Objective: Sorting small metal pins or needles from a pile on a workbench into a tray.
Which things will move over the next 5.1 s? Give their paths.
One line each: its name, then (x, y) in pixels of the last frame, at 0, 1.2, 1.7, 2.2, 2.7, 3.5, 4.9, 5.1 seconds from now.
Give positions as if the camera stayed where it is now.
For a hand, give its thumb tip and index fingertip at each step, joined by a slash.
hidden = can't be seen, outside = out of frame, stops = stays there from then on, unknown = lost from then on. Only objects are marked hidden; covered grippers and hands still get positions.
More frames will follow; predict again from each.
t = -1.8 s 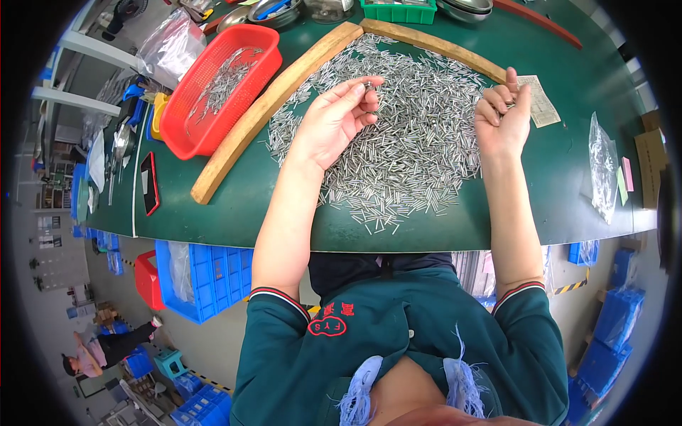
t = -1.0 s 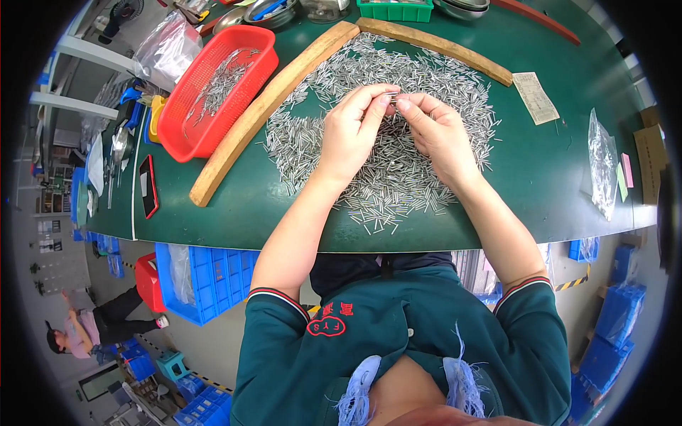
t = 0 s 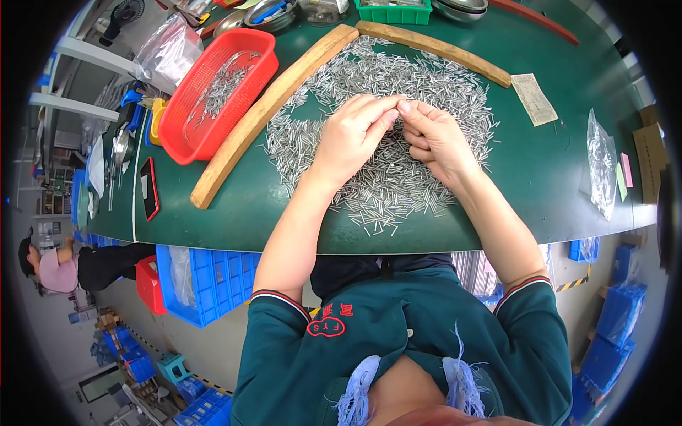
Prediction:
small bunch of silver pins: (399, 108) (415, 104) hidden hidden hidden hidden hidden hidden
left hand: (394, 116)/(399, 100) (396, 116)/(405, 85) (396, 117)/(401, 77) (334, 89)/(332, 74) (360, 108)/(350, 102) (378, 109)/(380, 97) (377, 99)/(388, 87) (381, 100)/(389, 87)
right hand: (403, 101)/(394, 114) (419, 101)/(413, 104) (420, 105)/(411, 113) (420, 92)/(416, 113) (422, 98)/(420, 112) (414, 99)/(398, 110) (410, 103)/(388, 102) (410, 105)/(388, 101)

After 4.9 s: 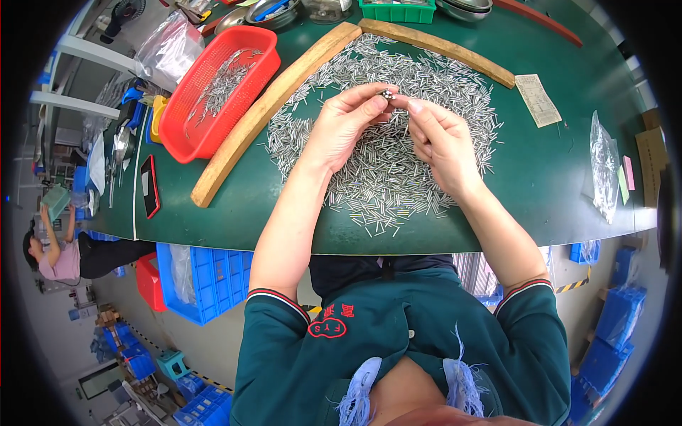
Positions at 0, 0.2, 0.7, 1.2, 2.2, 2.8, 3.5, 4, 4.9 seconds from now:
small bunch of silver pins: (388, 96) (391, 96) (404, 106) (407, 105) (406, 97) hidden hidden hidden hidden
small bunch of silver pins: hidden hidden hidden hidden hidden hidden (360, 105) (371, 94) (376, 100)
left hand: (380, 98)/(391, 87) (384, 100)/(392, 87) (395, 113)/(403, 96) (402, 115)/(405, 92) (397, 109)/(402, 86) (309, 114)/(294, 121) (365, 113)/(360, 102) (374, 102)/(380, 92) (375, 101)/(388, 92)
right hand: (413, 103)/(391, 101) (413, 105)/(391, 100) (408, 104)/(396, 110) (412, 102)/(411, 119) (415, 96)/(407, 112) (437, 84)/(429, 116) (427, 90)/(412, 114) (415, 98)/(388, 107) (413, 101)/(386, 106)

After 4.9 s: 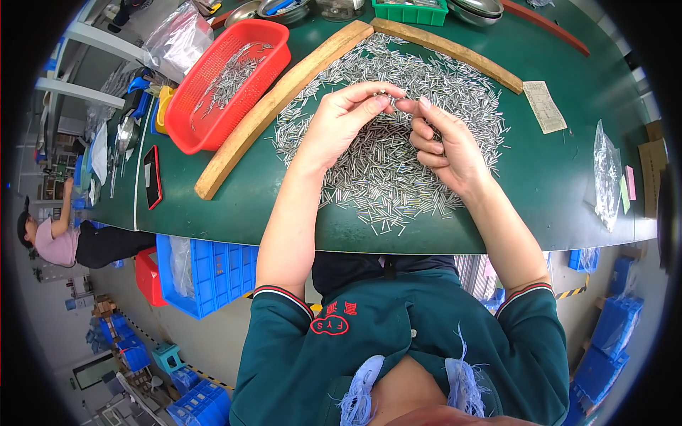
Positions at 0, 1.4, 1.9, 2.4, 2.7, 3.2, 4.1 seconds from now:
small bunch of silver pins: (387, 99) (384, 99) (387, 98) (417, 108) (416, 106) (409, 102) (406, 98)
left hand: (386, 99)/(398, 92) (387, 101)/(403, 98) (391, 101)/(403, 97) (401, 123)/(417, 110) (402, 120)/(419, 101) (399, 115)/(410, 97) (402, 103)/(404, 88)
right hand: (423, 101)/(397, 105) (421, 105)/(397, 115) (421, 103)/(396, 113) (424, 104)/(409, 115) stops

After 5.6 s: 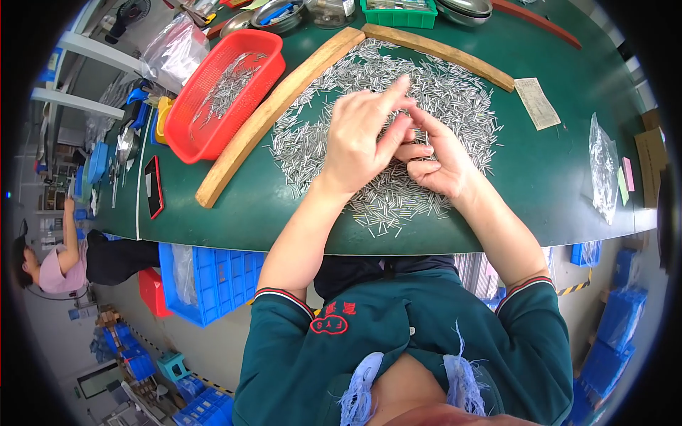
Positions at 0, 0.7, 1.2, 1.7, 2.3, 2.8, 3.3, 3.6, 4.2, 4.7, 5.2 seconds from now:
handful of silver metal pins: (422, 141) (446, 118) (443, 119) (435, 128) (425, 140) stops
small bunch of silver pins: hidden hidden hidden (381, 95) (398, 108) (396, 108) (395, 105) (398, 110) (398, 109) (393, 106) (400, 112)
left hand: (406, 122)/(411, 84) (374, 81)/(363, 87) (378, 105)/(380, 99) (376, 101)/(379, 90) (402, 117)/(407, 100) (400, 116)/(405, 101) (394, 114)/(401, 99) (396, 116)/(404, 101) (401, 116)/(409, 105) (390, 111)/(399, 96) (392, 119)/(405, 96)
right hand: (413, 108)/(406, 119) (443, 80)/(439, 93) (440, 82)/(426, 93) (410, 106)/(392, 100) (408, 108)/(402, 115) (408, 109)/(399, 114) (409, 107)/(397, 115) (405, 108)/(394, 118) (424, 105)/(413, 119) (413, 106)/(396, 112) (405, 112)/(396, 118)

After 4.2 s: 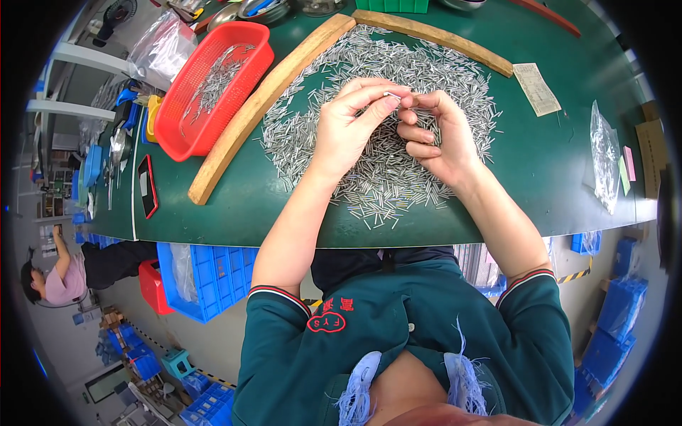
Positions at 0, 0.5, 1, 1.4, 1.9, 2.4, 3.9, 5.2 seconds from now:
handful of silver metal pins: (427, 124) (427, 124) (426, 125) (425, 126) (426, 125) (416, 135) (432, 109) hidden
small bunch of silver pins: hidden hidden hidden hidden hidden hidden (365, 77) (386, 87)
left hand: (395, 103)/(403, 91) (383, 98)/(392, 82) (386, 106)/(399, 82) (395, 107)/(378, 60) (395, 106)/(377, 59) (396, 106)/(389, 63) (369, 86)/(373, 76) (386, 96)/(388, 71)
right hand: (419, 91)/(408, 106) (408, 93)/(390, 99) (399, 99)/(390, 105) (406, 94)/(393, 100) (416, 91)/(410, 107) (401, 97)/(392, 114) (422, 75)/(404, 83) (398, 105)/(389, 87)

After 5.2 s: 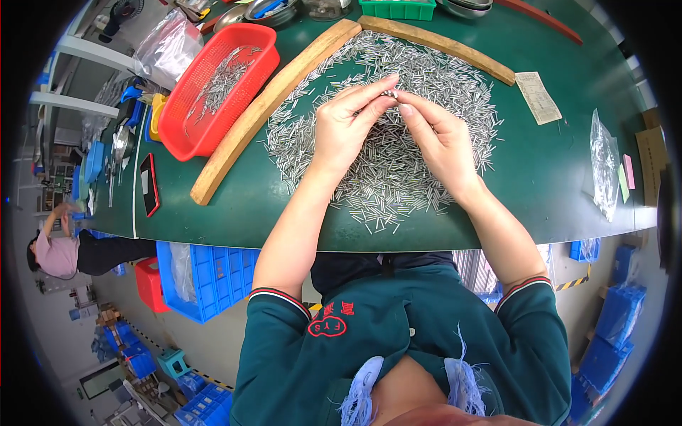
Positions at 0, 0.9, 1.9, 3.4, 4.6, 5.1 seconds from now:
small bunch of silver pins: (390, 94) (396, 106) (409, 102) (402, 98) hidden hidden
small bunch of silver pins: hidden hidden hidden hidden (379, 107) (375, 82)
left hand: (390, 102)/(392, 77) (392, 110)/(404, 84) (406, 116)/(406, 89) (386, 99)/(390, 90) (389, 117)/(380, 100) (379, 89)/(386, 81)
right hand: (401, 111)/(393, 94) (400, 111)/(397, 102) (416, 94)/(408, 107) (414, 97)/(405, 111) (427, 85)/(410, 92) (426, 87)/(401, 101)

